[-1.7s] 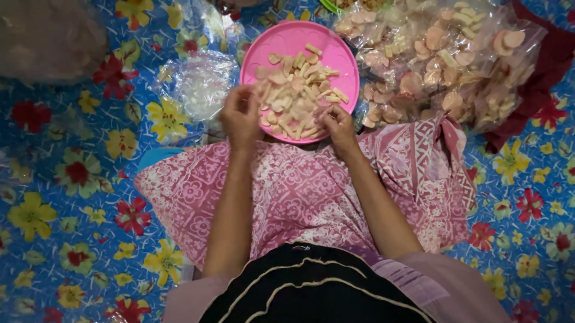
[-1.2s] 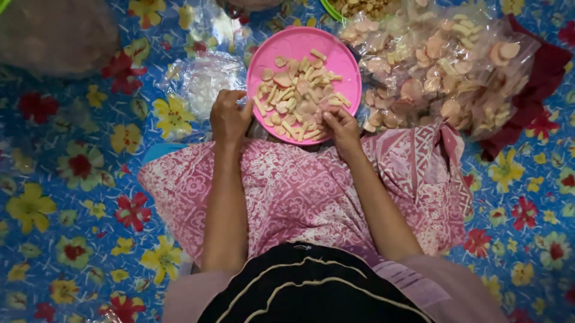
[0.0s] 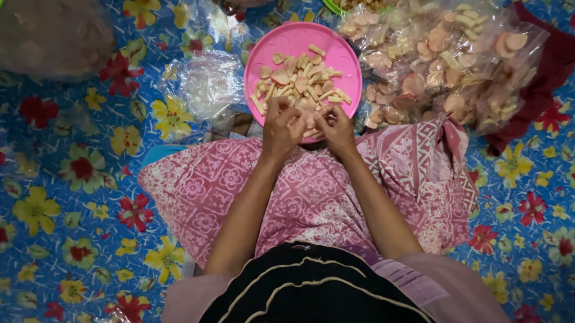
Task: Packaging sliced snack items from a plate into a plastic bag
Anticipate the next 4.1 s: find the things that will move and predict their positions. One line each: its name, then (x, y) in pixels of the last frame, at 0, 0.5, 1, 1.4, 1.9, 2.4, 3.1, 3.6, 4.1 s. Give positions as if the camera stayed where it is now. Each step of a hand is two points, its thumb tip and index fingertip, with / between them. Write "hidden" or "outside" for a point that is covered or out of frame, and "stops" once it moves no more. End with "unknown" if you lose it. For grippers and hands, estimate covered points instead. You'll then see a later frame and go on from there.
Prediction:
small clear plastic bag: (308, 115) (307, 116) (310, 118) (307, 113) (271, 94) (296, 108) (308, 120) stops
left hand: (303, 118)/(300, 114) (301, 118)/(302, 109) (315, 135)/(311, 113) (301, 115)/(295, 104) (263, 90)/(250, 82) (289, 104)/(282, 93) (301, 120)/(298, 108) (301, 116)/(299, 104) (305, 121)/(307, 107)
right hand: (314, 119)/(319, 116) (321, 123)/(314, 115) (323, 132)/(313, 123) (327, 112)/(322, 104) (312, 90)/(307, 82) (306, 131)/(302, 123) (316, 121)/(320, 111) (317, 116)/(321, 108) (314, 119)/(314, 111)

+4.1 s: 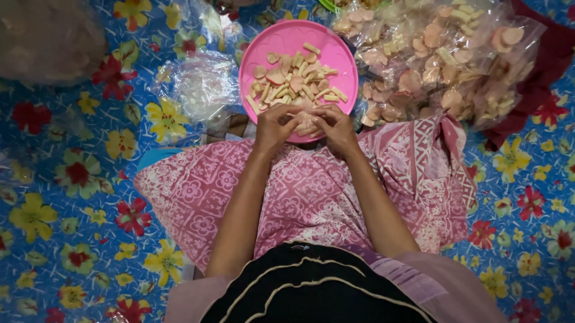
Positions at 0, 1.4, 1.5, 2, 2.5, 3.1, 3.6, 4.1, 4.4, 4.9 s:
left hand: (302, 122)/(303, 108) (291, 117)/(291, 105) (291, 116)/(291, 103) (292, 113)/(292, 100) (292, 116)/(293, 103) (300, 125)/(299, 111) (291, 117)/(292, 103) (303, 120)/(303, 103) (302, 120)/(301, 104) (306, 126)/(307, 107)
right hand: (311, 120)/(311, 111) (314, 125)/(315, 118) (311, 134)/(311, 128) (314, 121)/(314, 115) (309, 119)/(310, 111) (308, 124)/(309, 116) (308, 120)/(308, 113) (309, 119)/(307, 111) (309, 126)/(308, 119) (311, 120)/(313, 114)

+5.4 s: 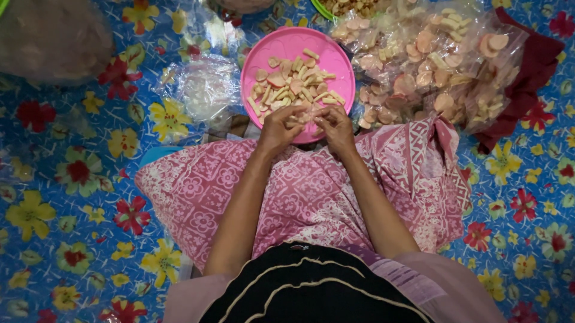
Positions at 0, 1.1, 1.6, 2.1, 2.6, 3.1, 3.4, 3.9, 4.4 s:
left hand: (306, 129)/(310, 107) (298, 113)/(297, 96) (296, 119)/(293, 99) (298, 119)/(295, 100) (302, 121)/(295, 90) (306, 120)/(299, 89) (297, 120)/(294, 97) (294, 119)/(296, 104) (305, 116)/(302, 109)
right hand: (312, 120)/(314, 114) (306, 126)/(304, 122) (311, 126)/(310, 119) (318, 114)/(321, 105) (308, 116)/(312, 108) (308, 120)/(317, 101) stops

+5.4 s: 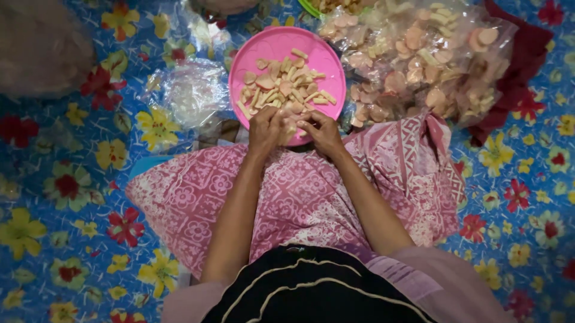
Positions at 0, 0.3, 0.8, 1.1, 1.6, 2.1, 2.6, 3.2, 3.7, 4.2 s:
small clear plastic bag: (289, 123) (291, 121) (349, 94) (425, 85) (546, 97) (470, 22) (360, 21) stops
left hand: (282, 112)/(285, 117) (273, 106)/(276, 100) (272, 110)/(274, 102) (277, 112)/(279, 106) (280, 114)/(284, 108) (279, 117)/(282, 111) (278, 118)/(282, 111) (265, 110)/(265, 100) (210, 104)/(207, 94) (219, 109)/(195, 91)
right hand: (298, 122)/(298, 118) (304, 121)/(305, 114) (364, 102)/(368, 95) (441, 98)/(450, 95) (549, 111)/(554, 108) (502, 27)/(523, 18) (392, 33)/(399, 21) (319, 114)/(317, 105) (318, 116)/(315, 109) (315, 116)/(312, 112)

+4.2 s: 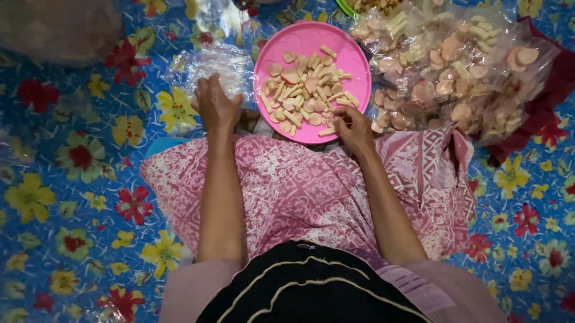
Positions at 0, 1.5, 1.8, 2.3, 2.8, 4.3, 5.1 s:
small clear plastic bag: (216, 79) (315, 119) (316, 117) (318, 119) (319, 123) (322, 114) (316, 112)
left hand: (241, 98)/(220, 77) (299, 115)/(300, 105) (304, 113)/(304, 104) (323, 122)/(319, 116) (317, 122)/(314, 118) (325, 123)/(324, 107) (311, 114)/(306, 101)
right hand: (336, 117)/(334, 112) (327, 124)/(327, 118) (326, 119)/(326, 117) (318, 127)/(318, 123) (320, 122)/(322, 121) (331, 129)/(322, 116) (334, 134)/(336, 127)

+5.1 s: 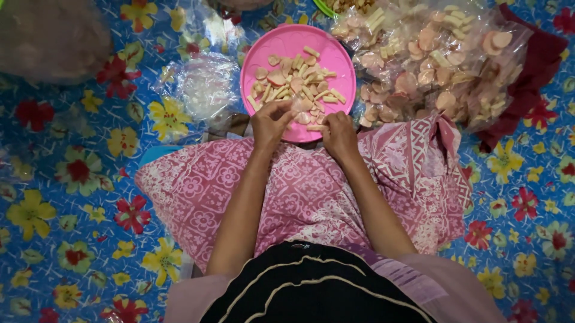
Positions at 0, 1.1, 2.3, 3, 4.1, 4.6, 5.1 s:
small clear plastic bag: (302, 110) (307, 114) (298, 108) (266, 92) (309, 106) stops
left hand: (296, 113)/(291, 101) (302, 119)/(301, 104) (292, 111)/(285, 96) (265, 91)/(251, 81) (305, 111)/(298, 94) (303, 114)/(298, 97) (301, 111)/(294, 93)
right hand: (323, 131)/(324, 125) (318, 116)/(318, 112) (319, 116)/(316, 104) (280, 83)/(281, 77) (335, 106)/(335, 101) (326, 112)/(328, 104) (325, 111)/(325, 104)

